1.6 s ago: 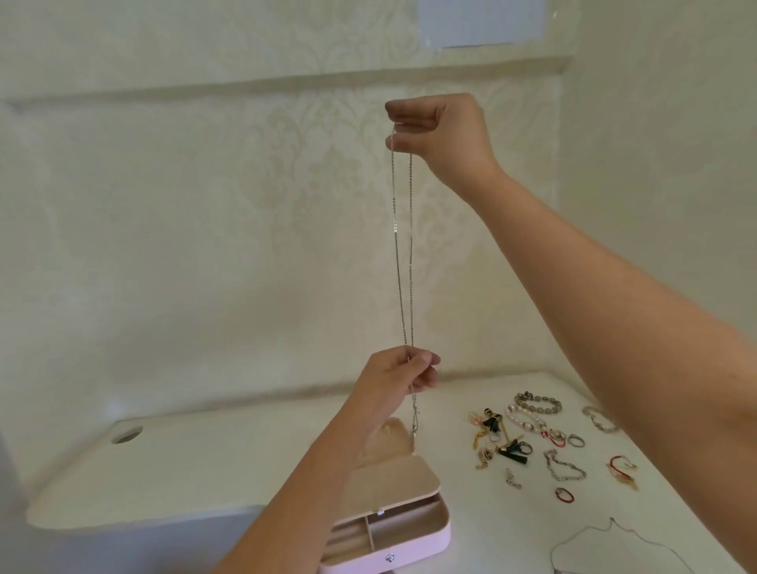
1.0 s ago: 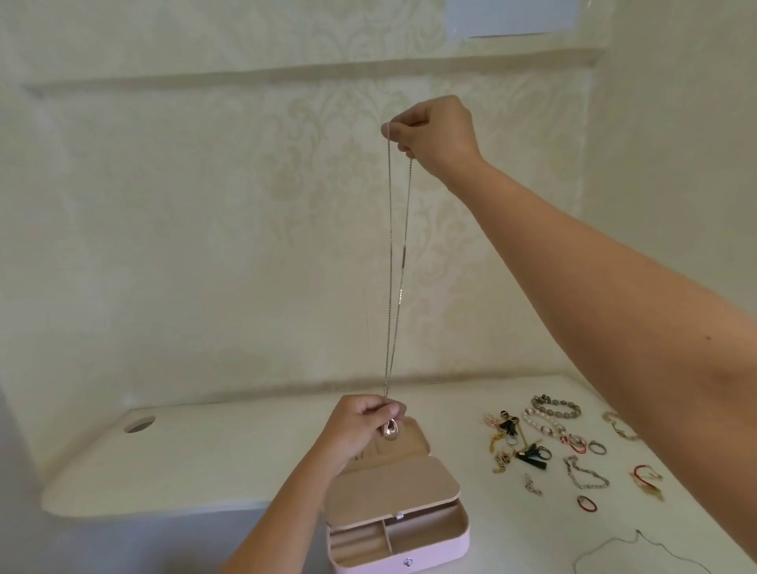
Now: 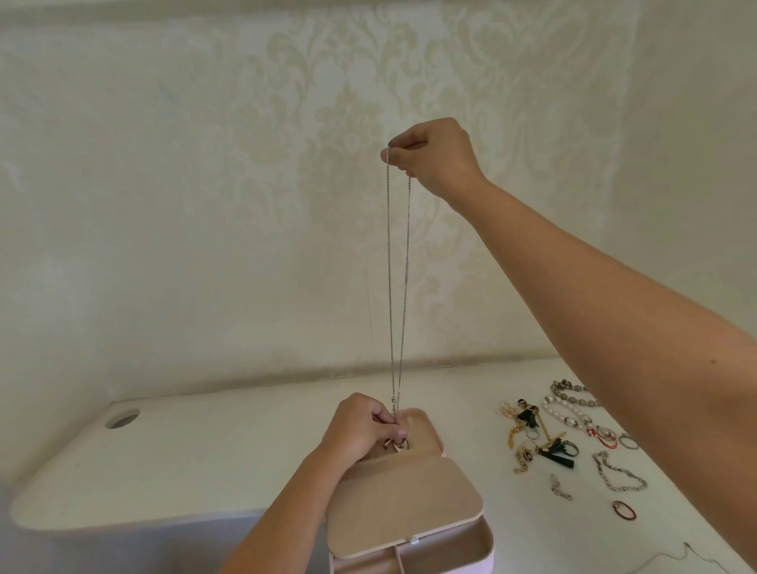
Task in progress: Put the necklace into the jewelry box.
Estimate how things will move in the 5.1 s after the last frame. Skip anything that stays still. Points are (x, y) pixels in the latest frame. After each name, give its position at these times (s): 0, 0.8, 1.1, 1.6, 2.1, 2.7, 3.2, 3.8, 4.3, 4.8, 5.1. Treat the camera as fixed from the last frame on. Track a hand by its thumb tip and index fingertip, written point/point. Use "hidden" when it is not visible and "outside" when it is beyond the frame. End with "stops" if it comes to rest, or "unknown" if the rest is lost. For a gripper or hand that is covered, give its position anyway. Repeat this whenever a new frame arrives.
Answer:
pink jewelry box: (406, 504) (406, 504) (406, 504) (401, 496) (398, 482) (398, 474) (399, 478) (399, 478) (399, 478) (400, 478) (409, 485)
long silver necklace with round pendant: (399, 302) (397, 312) (401, 309) (404, 301) (398, 294) (406, 289) (401, 291) (403, 340) (396, 368) (401, 382) (410, 401)
left hand: (407, 434)/(401, 434) (406, 447)/(397, 443) (383, 424)/(385, 429) (377, 421)/(365, 437) (359, 383)/(360, 388) (365, 368)/(369, 368) (368, 368)/(374, 365) (368, 367)/(372, 366) (371, 371)/(374, 367) (385, 382)/(380, 369) (410, 402)/(385, 375)
right hand: (382, 153)/(388, 151) (378, 173)/(385, 174) (383, 161)/(389, 165) (379, 153)/(385, 161) (375, 152)/(381, 160) (387, 140)/(405, 137) (388, 147)/(387, 149) (395, 250)/(388, 242) (393, 316)/(386, 314) (401, 335)/(395, 334) (403, 373)/(395, 374)

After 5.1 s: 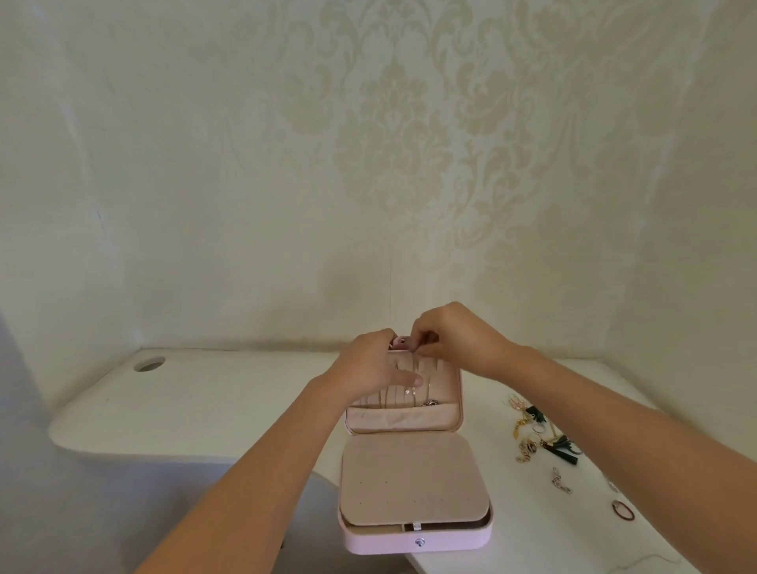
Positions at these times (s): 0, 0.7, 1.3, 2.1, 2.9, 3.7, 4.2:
pink jewelry box: (413, 457) (411, 459) (412, 460) (412, 469) (419, 465) (468, 508) (475, 527)
long silver necklace with round pendant: (422, 379) (431, 385) (427, 390) (423, 397) (494, 448) stops
left hand: (423, 380)/(400, 352) (419, 369)/(398, 354) (425, 365)/(397, 345) (422, 367)/(397, 347) (425, 354)/(400, 350) (456, 376)/(432, 372) (463, 391)/(440, 387)
right hand: (419, 352)/(411, 351) (435, 360)/(433, 357) (433, 383)/(458, 351) (420, 417)/(423, 395) (589, 445)/(589, 446) (623, 481)/(625, 467) (692, 571)/(679, 536)

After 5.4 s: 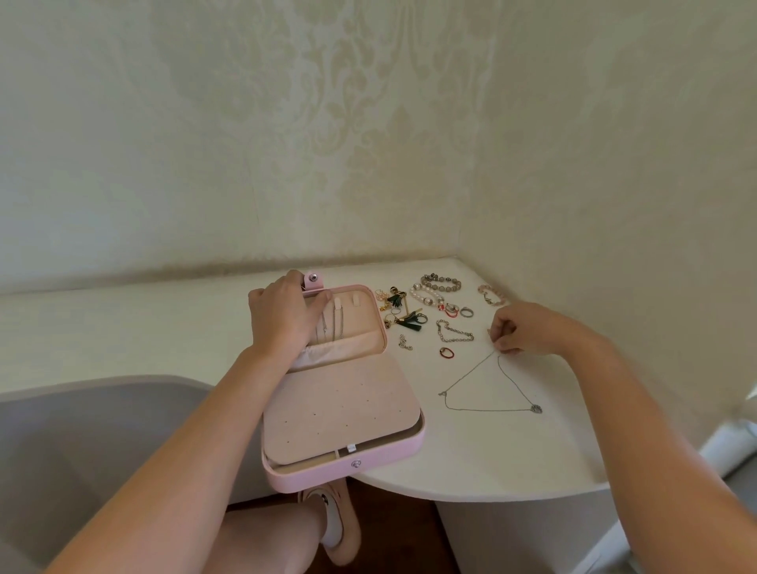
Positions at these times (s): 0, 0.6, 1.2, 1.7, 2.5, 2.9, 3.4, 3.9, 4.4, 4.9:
thin silver necklace with small pendant: (492, 387) (496, 399) (506, 378) (478, 357) (411, 268) (379, 263) (366, 264) (362, 276) (365, 293) (364, 303)
left hand: (324, 285)/(304, 289) (325, 286)/(305, 288) (326, 284)/(307, 286) (325, 284)/(306, 287) (326, 281)/(308, 285) (326, 280)/(307, 282) (327, 275)/(312, 274) stops
right hand: (502, 344)/(497, 344) (455, 400)/(439, 382) (452, 361)/(455, 363) (451, 300)/(444, 300) (388, 227)/(376, 234) (354, 217)/(347, 213) (347, 221)/(339, 217) (344, 234)/(336, 229) (362, 255)/(349, 257) (360, 270)/(354, 267)

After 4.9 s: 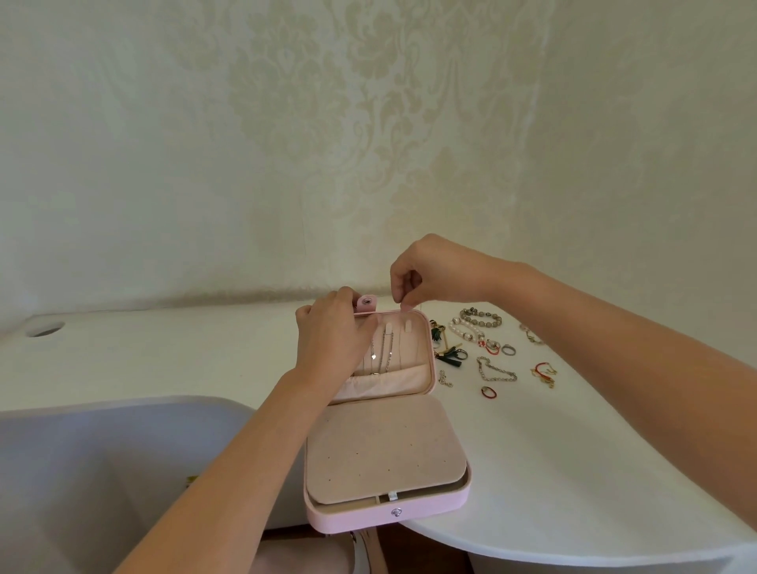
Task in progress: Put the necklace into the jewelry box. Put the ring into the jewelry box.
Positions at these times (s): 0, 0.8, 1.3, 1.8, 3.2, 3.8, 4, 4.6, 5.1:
pink jewelry box: (383, 425) (383, 424) (383, 424) (383, 424) (340, 392) (340, 394) (339, 396) (338, 391) (354, 378)
thin silver necklace with small pendant: (408, 338) (409, 341) (408, 344) (407, 349) (357, 334) hidden hidden hidden hidden
left hand: (372, 304)/(358, 301) (374, 305)/(358, 301) (371, 306)/(358, 303) (372, 306)/(357, 302) (275, 321)/(298, 335) (256, 318)/(293, 337) (257, 311)/(299, 333) (278, 330)/(294, 340) (294, 327)/(301, 346)
right hand: (405, 306)/(399, 302) (402, 317)/(401, 308) (399, 327)/(399, 312) (399, 335)/(393, 309) (387, 427)/(363, 373) (362, 304)/(352, 303) (370, 328)/(351, 305) (448, 314)/(435, 310) (503, 349)/(510, 336)

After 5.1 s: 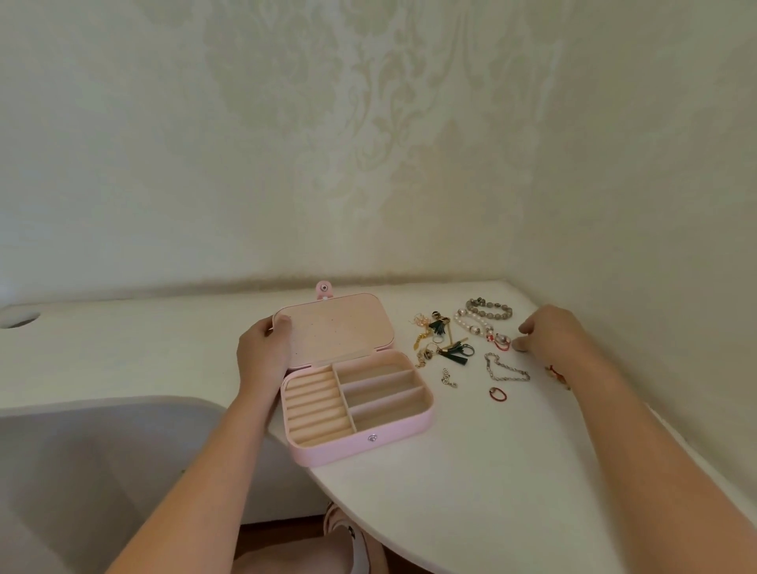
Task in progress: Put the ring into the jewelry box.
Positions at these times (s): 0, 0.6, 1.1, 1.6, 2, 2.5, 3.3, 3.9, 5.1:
silver ring: (520, 343) (455, 303) (339, 430) (342, 429) (330, 435) (327, 443) (338, 439) stops
red ring: (498, 394) (498, 394) (498, 394) (498, 394) (498, 394) (498, 394) (498, 394) (491, 394) (361, 402)
left hand: (281, 320)/(288, 341) (277, 324)/(284, 329) (279, 323)/(282, 322) (279, 323)/(281, 322) (279, 325)/(283, 322) (278, 325)/(284, 324) (278, 328)/(286, 327) (279, 337)/(272, 316) (354, 434)/(354, 432)
right hand: (514, 345)/(522, 330) (450, 302)/(455, 294) (340, 432)/(332, 423) (344, 424)/(339, 418) (330, 429)/(325, 423) (333, 435)/(332, 446) (416, 377)/(407, 361) (489, 399)/(486, 396) (368, 402)/(357, 403)

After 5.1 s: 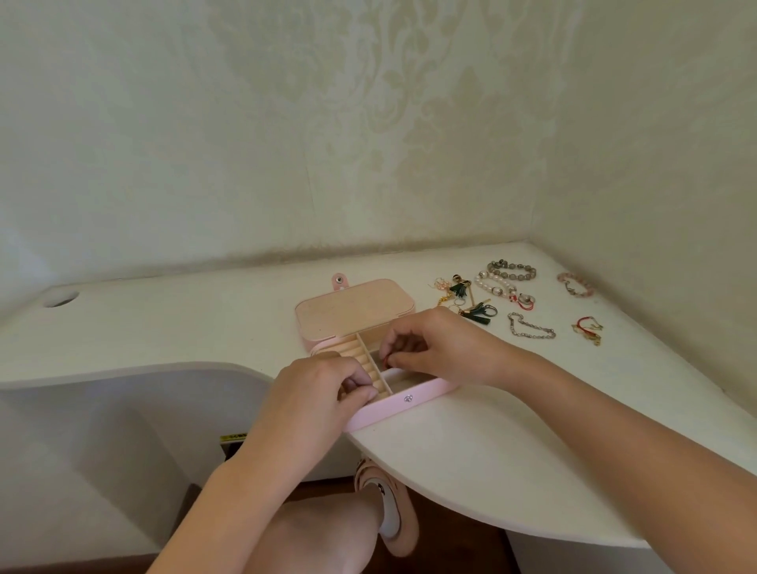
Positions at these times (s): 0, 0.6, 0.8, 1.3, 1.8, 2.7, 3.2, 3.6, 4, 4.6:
red ring: (384, 360) (378, 357) (357, 352) (325, 385) (332, 387) (341, 389) (344, 395) hidden hidden hidden
left hand: (379, 389)/(379, 387) (376, 393)/(374, 401) (353, 374)/(356, 375) (327, 387)/(332, 387) (341, 392)/(337, 384) (339, 385)/(345, 382) (336, 382)/(335, 380) (338, 377)/(340, 376) (330, 384)/(334, 386) (350, 393)/(355, 384)
right hand: (392, 360)/(381, 361) (384, 356)/(376, 353) (364, 353)/(355, 348) (332, 392)/(328, 374) (338, 393)/(338, 375) (352, 424)/(345, 390) (352, 424)/(347, 400) (354, 427)/(347, 404) (354, 426)/(347, 399) (354, 424)/(348, 397)

